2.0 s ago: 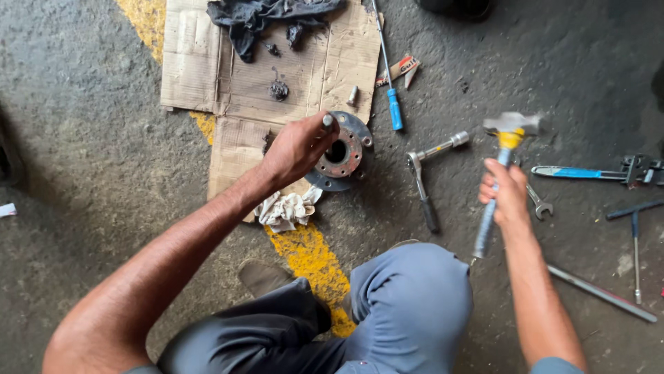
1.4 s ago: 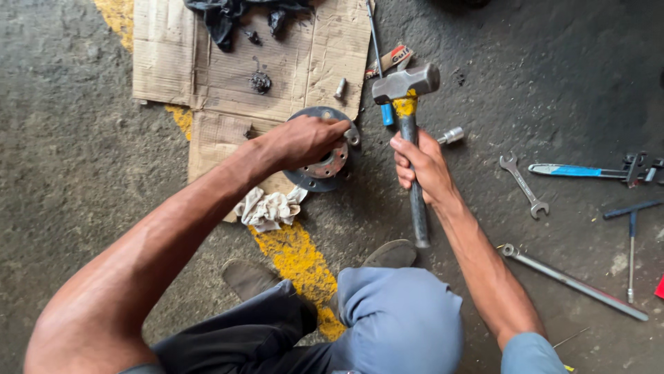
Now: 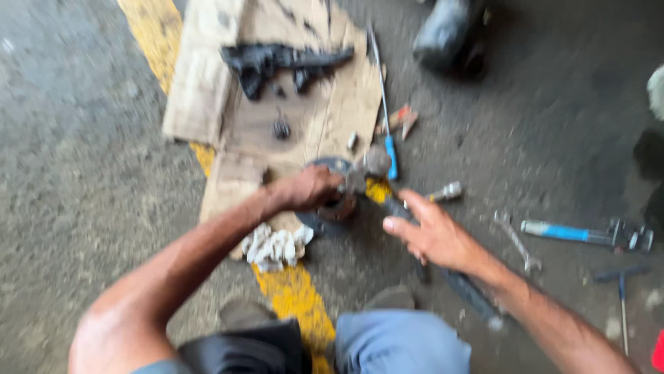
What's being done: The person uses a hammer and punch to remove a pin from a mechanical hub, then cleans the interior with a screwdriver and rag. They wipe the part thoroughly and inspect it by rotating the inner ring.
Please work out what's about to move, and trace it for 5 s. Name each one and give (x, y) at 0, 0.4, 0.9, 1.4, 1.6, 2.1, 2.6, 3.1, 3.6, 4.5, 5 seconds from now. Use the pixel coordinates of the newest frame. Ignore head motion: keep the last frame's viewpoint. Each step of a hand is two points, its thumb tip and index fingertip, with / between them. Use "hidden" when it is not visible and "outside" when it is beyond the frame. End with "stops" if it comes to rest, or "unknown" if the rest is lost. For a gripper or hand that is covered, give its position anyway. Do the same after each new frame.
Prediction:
hammer with yellow neck: (399, 211) (382, 199) (346, 213) (345, 223) (349, 230) (359, 243) (357, 223) (374, 219) (383, 215) (386, 208) (387, 204)
steel punch rod: hidden (308, 179) (313, 200) (302, 191) (311, 211) (305, 194) (309, 185) (314, 177) (318, 169) (335, 175) (330, 170)
left hand: (337, 198)/(340, 188) (311, 179)/(311, 178) (314, 205)/(319, 193) (308, 199)/(313, 192) (310, 217)/(319, 201) (308, 201)/(317, 191) (318, 195)/(325, 188) (329, 194)/(328, 189) (322, 180)/(315, 172) (339, 185)/(336, 176) (335, 182)/(328, 174)
right hand: (385, 222)/(388, 194) (369, 217)/(371, 198) (335, 228)/(345, 202) (329, 240)/(340, 215) (331, 243)/(342, 209) (344, 259)/(353, 234) (340, 232)/(353, 208) (354, 214)/(367, 206) (371, 216)/(383, 222) (376, 205)/(377, 209) (374, 190)/(370, 199)

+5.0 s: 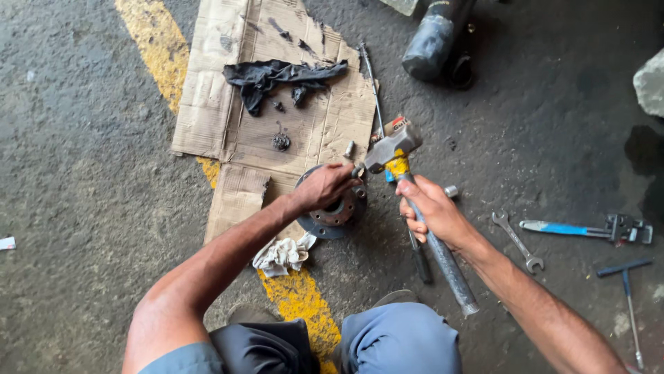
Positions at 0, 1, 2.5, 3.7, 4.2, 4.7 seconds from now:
hammer with yellow neck: (413, 197) (425, 194) (394, 245) (391, 234) (388, 238) (402, 233)
steel punch rod: (353, 175) (346, 177) (330, 207) hidden hidden (331, 188)
left hand: (358, 186)/(350, 179) (346, 190)/(351, 186) (331, 210)/(348, 190) (335, 198)/(341, 191) (335, 195)/(344, 179) (331, 199)/(333, 190)
right hand: (400, 184)/(396, 196) (405, 196)/(404, 190) (378, 227)/(388, 235) (375, 215)/(381, 226) (372, 218)/(375, 218) (385, 225)/(384, 222)

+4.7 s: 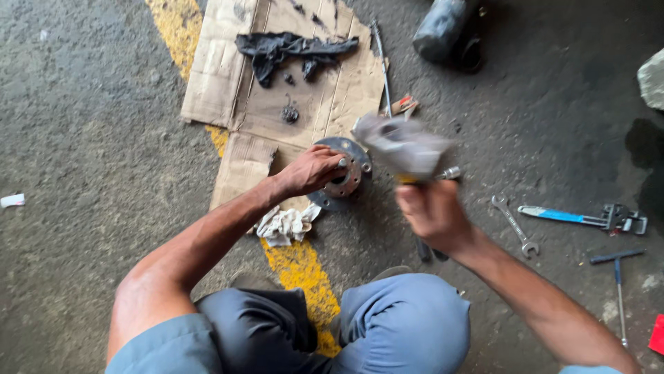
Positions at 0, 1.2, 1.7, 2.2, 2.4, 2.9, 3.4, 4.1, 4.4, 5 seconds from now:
hammer with yellow neck: (415, 185) (384, 212) (406, 192) (407, 220) (409, 217) (408, 225) (395, 231) stops
steel punch rod: (341, 165) hidden (303, 156) (297, 166) (312, 152) (336, 136) (287, 166) (290, 165) (294, 162) (263, 105)
metal wheel hub: (337, 175) (337, 175) (337, 175) (339, 174) (355, 171) (363, 165) (355, 162) (341, 158) (343, 155) (348, 159)
left hand: (341, 175)/(343, 167) (348, 183)/(353, 176) (323, 126)/(325, 135) (315, 159)/(305, 161) (349, 151)/(337, 148) (371, 133)/(361, 135) (306, 159)/(299, 162) (313, 153)/(310, 154) (314, 154)/(314, 154) (273, 90)/(270, 93)
right hand: (396, 189)/(394, 190) (387, 220)/(392, 209) (396, 194)/(404, 196) (395, 211)/(391, 216) (395, 209)/(392, 214) (404, 238)/(411, 238) (373, 173)/(398, 149) (342, 163)/(367, 125) (344, 163)/(368, 124) (348, 176)/(379, 136)

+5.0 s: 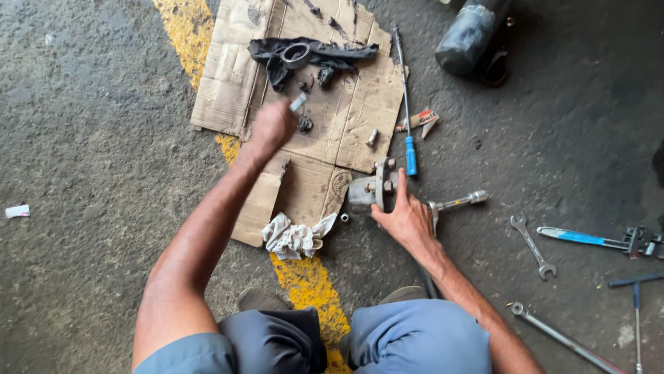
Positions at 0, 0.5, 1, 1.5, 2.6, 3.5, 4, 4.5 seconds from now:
steel punch rod: (278, 123) (289, 215) (266, 282) (251, 324) (259, 204) (284, 227) stops
metal wheel hub: (373, 190) (372, 196) (386, 205) (317, 223) (325, 187) (322, 192) (342, 174) (339, 171)
white rag: (296, 237) (296, 237) (304, 278) (288, 332) (386, 169) (337, 176) (376, 184) (424, 138)
left hand: (290, 109)/(287, 112) (304, 205)/(304, 202) (288, 291)/(282, 288) (284, 337)/(285, 332) (266, 171)/(261, 176) (297, 176)/(288, 182) (349, 138)/(333, 134) (340, 137)/(329, 137)
right hand: (374, 209)/(407, 167) (375, 217)/(402, 174) (390, 210)/(411, 159) (329, 214)/(322, 174) (396, 154)/(395, 147) (332, 181)/(327, 177) (386, 176)/(383, 161) (411, 168)/(406, 155)

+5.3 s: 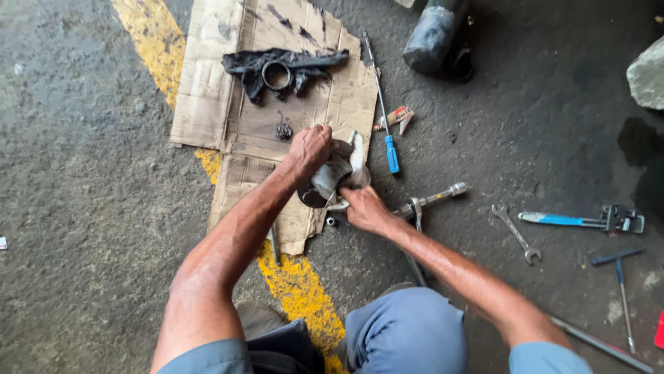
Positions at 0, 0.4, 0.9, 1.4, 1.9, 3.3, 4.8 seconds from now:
white rag: (350, 175) (340, 203) (380, 195) (370, 166) (368, 206) (459, 156) (459, 156)
blue-handled screwdriver: (384, 115) (384, 115) (384, 115) (384, 115) (384, 115) (387, 115) (314, 90)
black greasy rag: (280, 64) (280, 64) (280, 64) (280, 64) (280, 64) (280, 64) (320, 54)
left hand: (338, 144)/(324, 138) (335, 144)/(323, 139) (326, 141)/(313, 138) (325, 142)/(312, 139) (324, 144)/(311, 141) (262, 88)/(251, 80) (302, 57)/(300, 61)
right hand: (353, 203)/(345, 197) (343, 194)/(336, 182) (413, 188)/(399, 174) (360, 184)/(360, 176) (362, 201)/(366, 207) (393, 152)/(391, 148) (334, 133)/(341, 135)

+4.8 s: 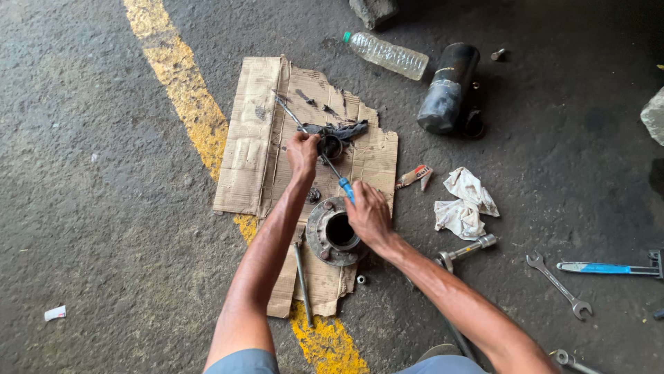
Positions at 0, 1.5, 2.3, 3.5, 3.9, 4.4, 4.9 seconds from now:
blue-handled screwdriver: (327, 161) (341, 158) (408, 221) (386, 192) (430, 168) (406, 147) (356, 174)
black greasy rag: (332, 132) (334, 137) (325, 135) (310, 144) stops
left hand: (317, 136)/(316, 139) (315, 129)/(315, 131) (285, 124)/(283, 130) (274, 139)/(279, 111) (371, 183)/(366, 182) (354, 202)/(352, 201) (321, 213)/(325, 212)
right hand: (347, 196)/(353, 197) (366, 177)/(357, 189) (444, 241)/(435, 257) (430, 230)/(435, 225) (471, 171)/(449, 161) (362, 184)/(361, 191) (344, 204)/(350, 205)

